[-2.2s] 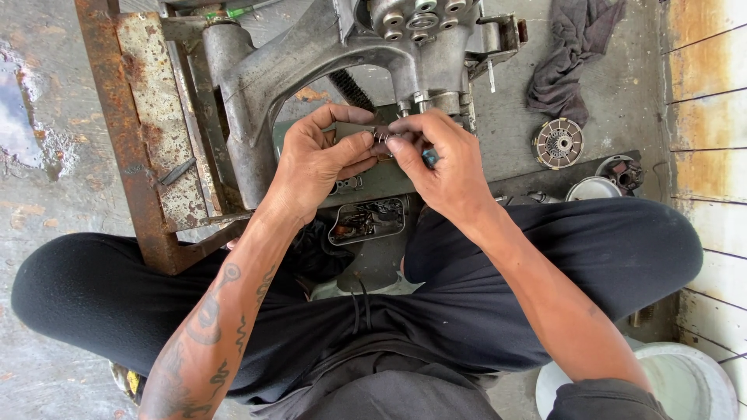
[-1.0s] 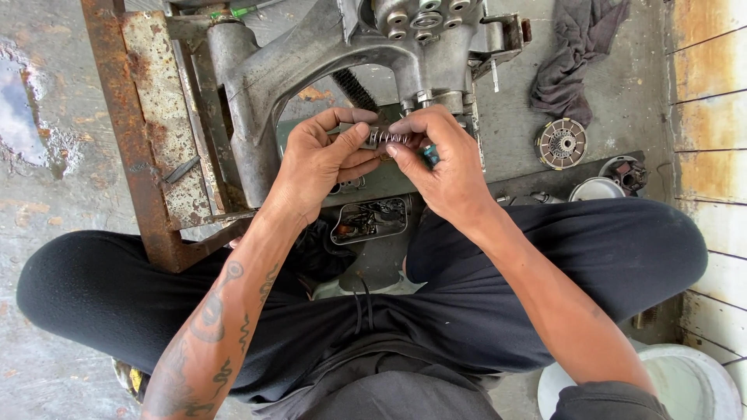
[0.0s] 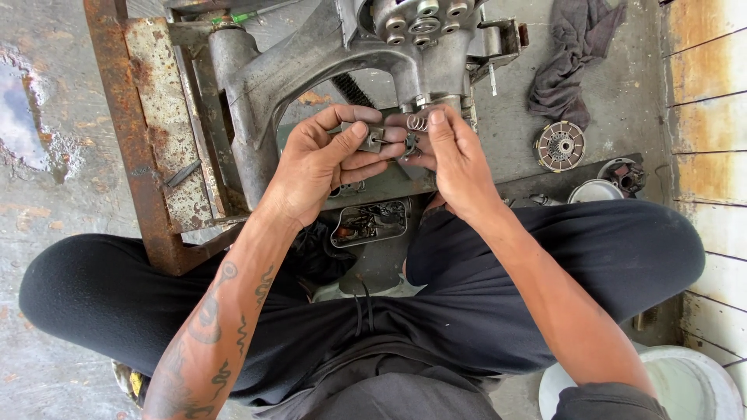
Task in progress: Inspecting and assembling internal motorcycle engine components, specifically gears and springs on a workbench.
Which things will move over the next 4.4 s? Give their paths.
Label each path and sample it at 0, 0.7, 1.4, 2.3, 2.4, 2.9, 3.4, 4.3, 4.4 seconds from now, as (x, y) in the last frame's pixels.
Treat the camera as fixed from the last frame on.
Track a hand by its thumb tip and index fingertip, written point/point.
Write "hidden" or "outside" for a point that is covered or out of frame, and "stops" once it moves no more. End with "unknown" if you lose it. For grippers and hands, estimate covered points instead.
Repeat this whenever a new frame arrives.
small steel coil spring: (417, 123) (404, 122) (405, 119) (395, 126) (396, 127) (399, 127) (404, 118) (401, 126) (401, 127)
flat gray metal bracket with pin: (366, 138) (366, 140) (364, 122) stops
small metal part with teal end: (414, 145) (416, 151) (416, 150) (426, 149) stops
left hand: (360, 124)/(374, 119) (359, 131)/(372, 129) (364, 132)/(371, 127) (347, 121)/(351, 136) (347, 121)/(350, 136) (344, 117)/(352, 133) (362, 127)/(362, 125) (381, 141)/(370, 129) (380, 141)/(369, 129)
right hand: (435, 110)/(410, 118) (416, 122)/(411, 118) (418, 120)/(412, 115) (397, 127)/(398, 120) (398, 126)/(399, 118) (402, 125)/(400, 120) (407, 123)/(405, 118) (395, 128)/(402, 121) (395, 128)/(402, 121)

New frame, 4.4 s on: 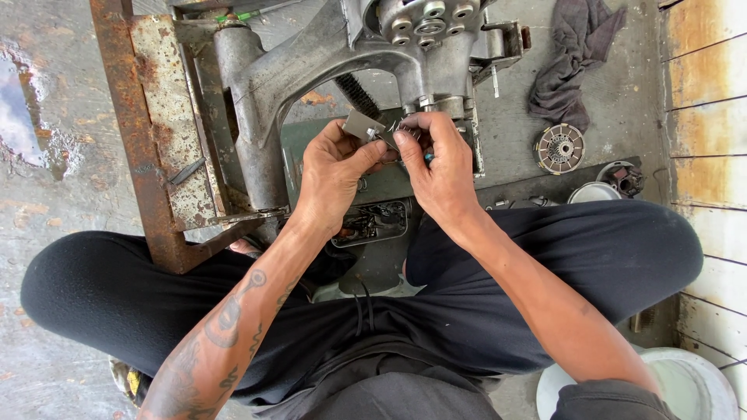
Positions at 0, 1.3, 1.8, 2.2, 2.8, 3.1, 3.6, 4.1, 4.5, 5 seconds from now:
small steel coil spring: (404, 129) (406, 127) (401, 137) (391, 144) (389, 150) (394, 146) (394, 146) (394, 146) (397, 143) (381, 121)
flat gray metal bracket with pin: (364, 127) (364, 125) (365, 127) (363, 129) (364, 129) (365, 130) (365, 132) (365, 132) (362, 128) (349, 118)
left hand: (383, 144)/(372, 132) (348, 123)/(360, 136) (350, 126)/(363, 137) (349, 130)/(360, 142) (356, 133)/(369, 140) (356, 134)/(371, 139) (358, 136)/(371, 140) (356, 138)/(368, 139) (368, 138)/(368, 136) (362, 127)/(357, 111)
right hand: (398, 131)/(405, 124) (400, 128)/(406, 121) (396, 137)/(399, 121) (383, 147)/(388, 133) (383, 151)/(382, 147) (385, 146)/(389, 138) (384, 146)/(391, 140) (382, 149)/(392, 141) (385, 144)/(395, 135) (374, 158)/(405, 92)

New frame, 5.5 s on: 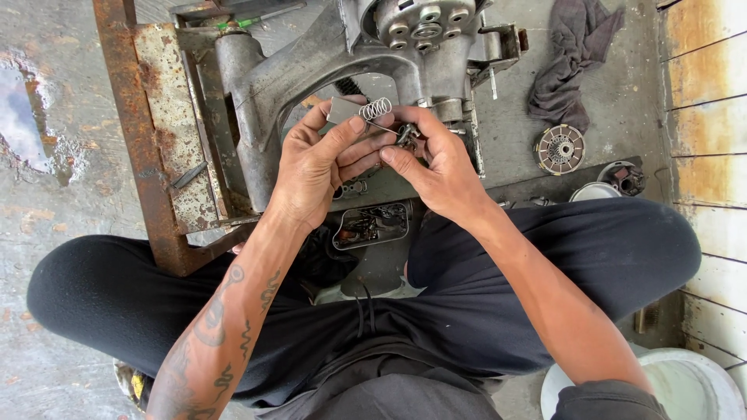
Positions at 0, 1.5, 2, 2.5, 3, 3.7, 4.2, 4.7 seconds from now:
small steel coil spring: (375, 110) (397, 126) (397, 124) (392, 130) (389, 132) (388, 131) (390, 134) (375, 121)
flat gray metal bracket with pin: (345, 112) (363, 134) (361, 132) (359, 134) (360, 137) stops
small metal part with teal end: (410, 136) (427, 128) (426, 128) (424, 138) (424, 142) (424, 150) (422, 149) (419, 145)
left hand: (359, 120)/(358, 102) (362, 130)/(369, 133) (357, 128)/(363, 120) (354, 129)/(359, 123) (360, 131)/(365, 127) (362, 138)/(363, 117) (374, 139)/(382, 127) (362, 128)/(371, 126)
right hand: (381, 152)/(382, 117) (403, 129)/(396, 113) (403, 129)/(399, 112) (393, 132)/(392, 119) (391, 134)/(391, 118) (389, 142)/(394, 120) (390, 138)/(389, 122) (404, 133)/(387, 113)

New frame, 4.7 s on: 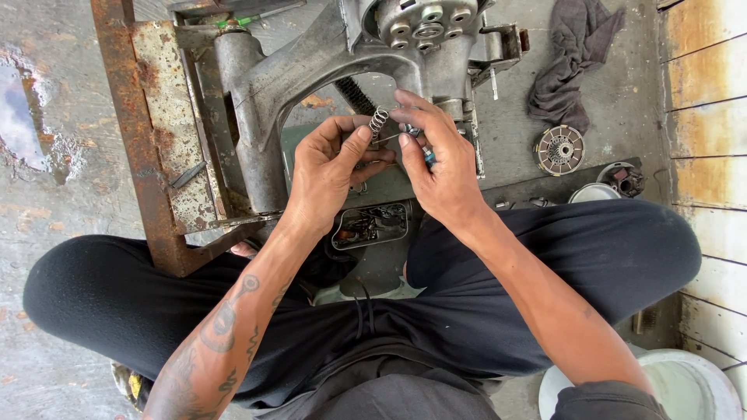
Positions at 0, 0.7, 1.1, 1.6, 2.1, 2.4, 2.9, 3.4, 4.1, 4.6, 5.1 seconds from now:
small steel coil spring: (378, 120) (381, 126) (384, 130) (381, 128) (371, 122) (362, 119) (363, 120) (366, 121) (360, 117) (357, 117) (365, 121)
small metal part with teal end: (423, 145) (426, 150) (424, 152) (421, 151) (401, 142) (419, 143) (423, 143) (424, 142) (427, 145) (429, 150) (427, 153)
left hand: (365, 127)/(374, 126) (368, 132)/(374, 129) (381, 138)/(384, 134) (376, 134)/(380, 132) (376, 132)/(380, 135) (362, 125)/(369, 133) (362, 127)/(372, 133) (365, 129)/(375, 134) (354, 121)/(369, 130) (351, 121)/(364, 132) (361, 126)/(370, 138)
right hand: (407, 132)/(390, 113) (400, 132)/(386, 125) (400, 136)/(385, 122) (395, 138)/(386, 122) (387, 146)/(380, 121) (398, 137)/(391, 113) (399, 132)/(394, 112) (402, 130)/(396, 113) (402, 131)/(393, 118) (401, 134)/(391, 125) (400, 133)/(389, 127)

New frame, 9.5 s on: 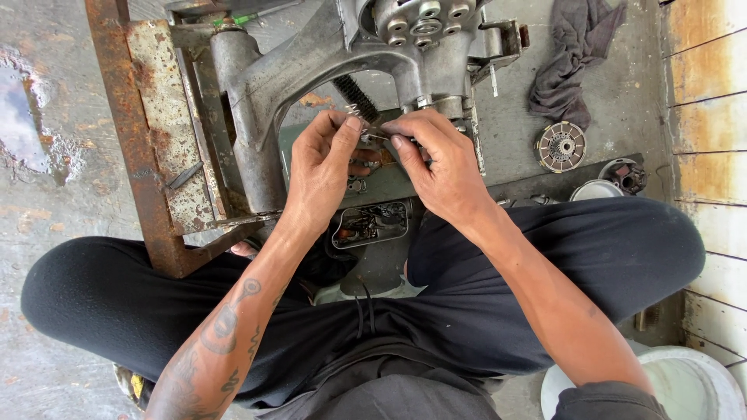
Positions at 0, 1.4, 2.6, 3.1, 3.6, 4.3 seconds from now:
small steel coil spring: (356, 114) (356, 120) (376, 126) (399, 131) (390, 135) (380, 142)
flat gray metal bracket with pin: (366, 139) (369, 141) (382, 153) (393, 158) (363, 137) (357, 139)
small metal part with teal end: (425, 156) (421, 147) (428, 152) (442, 149) (431, 152) hidden
left hand: (353, 118)/(364, 129) (352, 122)/(363, 132) (369, 137)/(377, 139) (384, 145)/(388, 141) (359, 132)/(367, 122) (360, 139)/(367, 124)
right hand: (396, 135)/(385, 130) (395, 139)/(388, 118) (394, 138)/(390, 113) (404, 129)/(398, 118) (395, 140)/(392, 120) (384, 150)/(378, 131)

